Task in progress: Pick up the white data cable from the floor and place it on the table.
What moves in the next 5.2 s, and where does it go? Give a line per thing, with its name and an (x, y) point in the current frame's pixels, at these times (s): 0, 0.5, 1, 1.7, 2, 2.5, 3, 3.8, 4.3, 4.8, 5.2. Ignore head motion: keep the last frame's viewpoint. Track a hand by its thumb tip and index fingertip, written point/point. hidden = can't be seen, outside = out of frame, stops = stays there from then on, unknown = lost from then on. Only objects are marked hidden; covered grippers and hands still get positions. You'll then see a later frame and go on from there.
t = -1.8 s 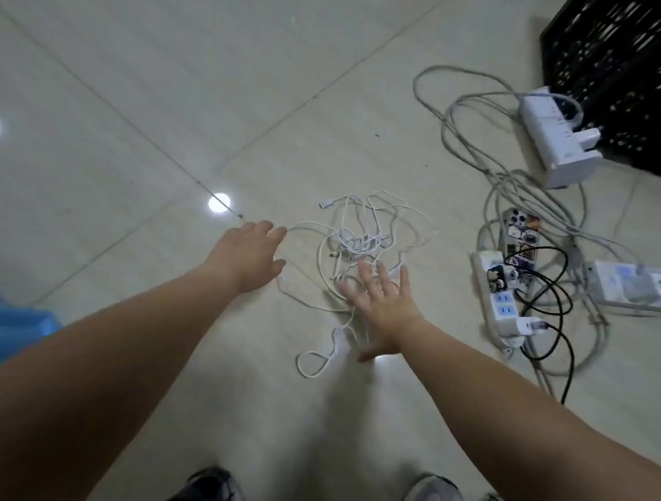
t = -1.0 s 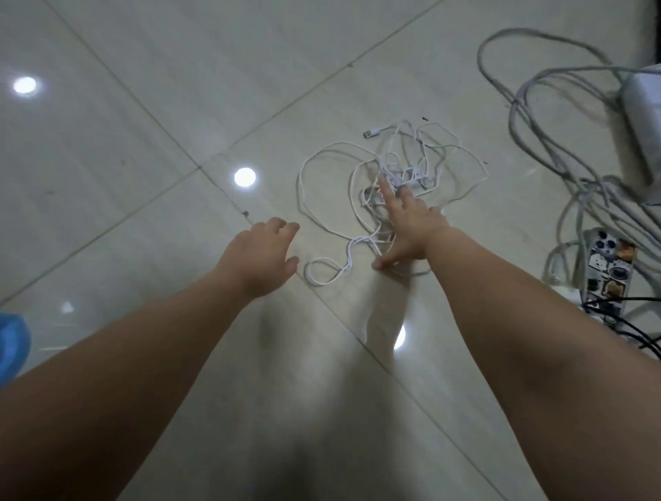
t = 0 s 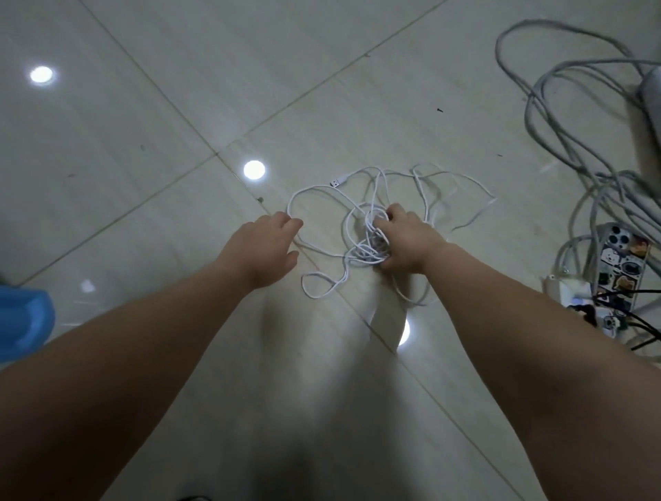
white data cable: (372, 229) (402, 275) hidden hidden hidden hidden hidden hidden hidden hidden hidden
left hand: (296, 249)/(295, 220) (284, 263)/(288, 215) unknown
right hand: (377, 265)/(376, 230) (416, 283)/(392, 248) unknown

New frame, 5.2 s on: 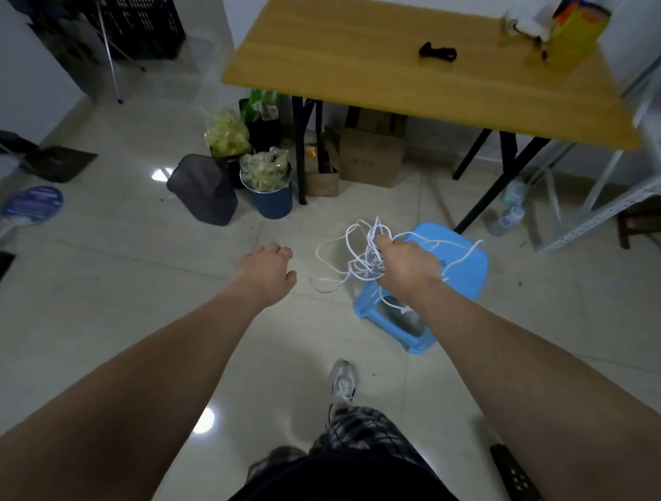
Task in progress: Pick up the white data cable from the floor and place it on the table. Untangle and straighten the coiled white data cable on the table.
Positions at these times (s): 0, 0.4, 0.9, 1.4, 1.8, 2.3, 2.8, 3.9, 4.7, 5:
white data cable: (369, 253) (387, 167) (388, 73) outside outside outside (504, 24) (496, 60) (501, 61) (495, 60)
small black strap bundle: (438, 53) (438, 53) (438, 53) (438, 53) (438, 53) (438, 53) (440, 48) hidden (488, 25) (488, 25)
left hand: (294, 266)/(288, 249) (320, 172)/(315, 160) (340, 64)/(339, 60) outside outside outside (459, 40)/(456, 34) (486, 55)/(489, 47) (498, 16)/(501, 17) outside/(458, 3)
right hand: (387, 266)/(379, 241) (397, 176)/(395, 156) (389, 81)/(399, 67) outside outside outside (498, 27)/(512, 19) (508, 48)/(505, 58) (493, 37)/(497, 14) (519, 26)/(518, 41)

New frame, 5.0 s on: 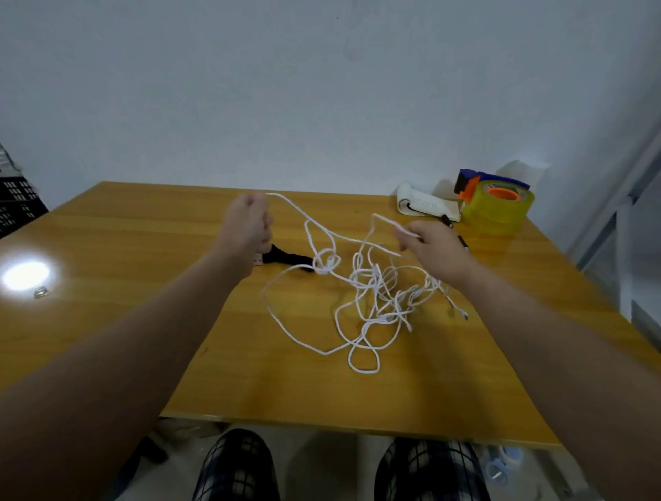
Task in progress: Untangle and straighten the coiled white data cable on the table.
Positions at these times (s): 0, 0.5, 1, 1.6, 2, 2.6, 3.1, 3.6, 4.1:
white data cable: (367, 284) (362, 291) (357, 279) (350, 289) (354, 293) (379, 285) (392, 288) (391, 286) (400, 310)
left hand: (259, 195)/(265, 206) (301, 178)/(302, 191) (240, 192)/(245, 200) (285, 209)/(278, 188) (336, 243)/(327, 236) (228, 224)/(234, 232) (303, 267)/(280, 229) (324, 236)/(323, 254) (313, 233)/(327, 242)
right hand: (393, 228)/(400, 249) (318, 273)/(332, 214) (373, 236)/(384, 229) (332, 248)/(333, 250) (337, 231)/(334, 240) (453, 245)/(444, 244) (425, 205)/(427, 216) (446, 208)/(438, 222) (365, 248)/(372, 203)

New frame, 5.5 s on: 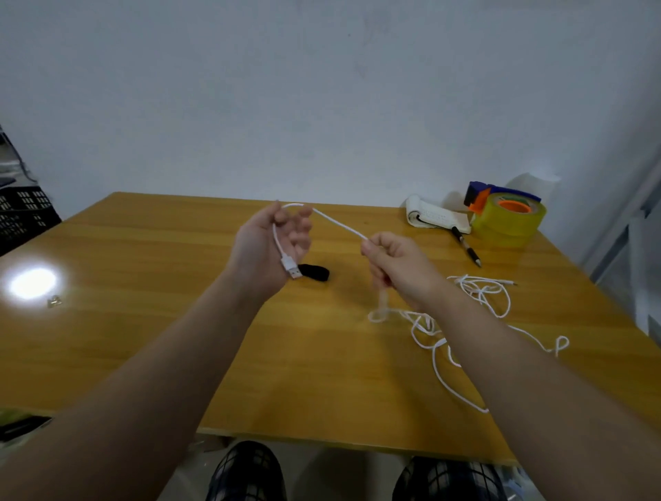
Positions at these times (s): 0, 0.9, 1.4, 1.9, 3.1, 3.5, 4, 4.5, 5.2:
white data cable: (418, 315) (426, 321) (431, 319) (436, 314) (451, 312) (432, 324) (429, 320) (418, 321) (413, 321)
left hand: (283, 205)/(281, 221) (370, 244)/(383, 259) (356, 227)/(355, 258) (320, 210)/(306, 237) (326, 220)/(337, 227) (368, 236)/(370, 256) (377, 253)/(370, 275) (365, 228)/(347, 258) (358, 247)/(341, 264)
right hand: (362, 243)/(363, 255) (346, 257)/(369, 226) (369, 247)/(362, 259) (381, 241)/(380, 247) (375, 304)/(361, 300) (369, 273)/(362, 272) (367, 285)/(380, 276) (368, 274)/(371, 277) (369, 272)/(381, 272)

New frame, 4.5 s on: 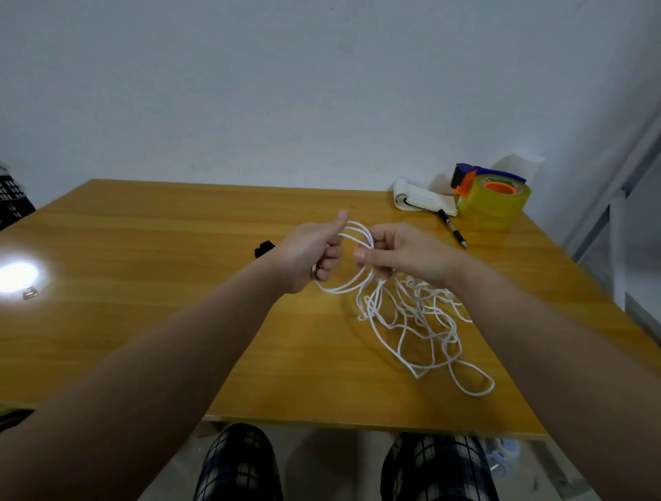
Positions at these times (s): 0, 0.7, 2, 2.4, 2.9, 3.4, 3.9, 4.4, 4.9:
white data cable: (403, 302) (398, 302) (372, 288) (365, 291) (360, 290) (366, 302) (369, 308) (372, 296) (388, 269)
left hand: (348, 210)/(331, 240) (342, 229)/(325, 247) (310, 193)/(294, 228) (282, 168)/(284, 191) (339, 178)/(358, 199) (370, 224)/(370, 251) (382, 241)/(382, 271) (351, 212)/(348, 225) (294, 204)/(298, 225)
right hand: (352, 256)/(356, 260) (354, 254)/(366, 254) (374, 206)/(380, 243) (378, 260)/(376, 259) (358, 294)/(344, 295) (358, 279)/(384, 284) (360, 273)/(391, 270) (380, 283)/(385, 270) (395, 280)/(421, 253)

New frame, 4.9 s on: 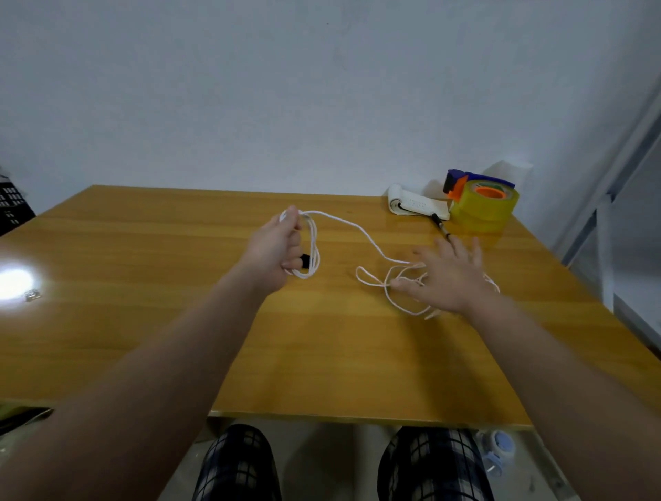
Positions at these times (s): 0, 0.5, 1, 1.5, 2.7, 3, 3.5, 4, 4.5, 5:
white data cable: (382, 269) (374, 274) (387, 280) (386, 274) (377, 297) (388, 292) (365, 309) (393, 226) (403, 285) (379, 323)
left hand: (292, 207)/(295, 226) (333, 205)/(322, 250) (352, 215)/(358, 249) (306, 191)/(306, 216) (375, 232)/(381, 239) (380, 248)/(378, 267) (374, 262)/(363, 264) (294, 164)/(297, 177) (298, 186)/(302, 205) (344, 197)/(335, 234)
right hand: (388, 279)/(414, 254) (358, 216)/(359, 246) (367, 218)/(376, 252) (376, 256)/(365, 263) (366, 267)/(377, 250) (364, 270)/(389, 246) (366, 296)/(358, 282) (407, 206)/(398, 210) (439, 229)/(440, 243) (337, 264)/(376, 194)

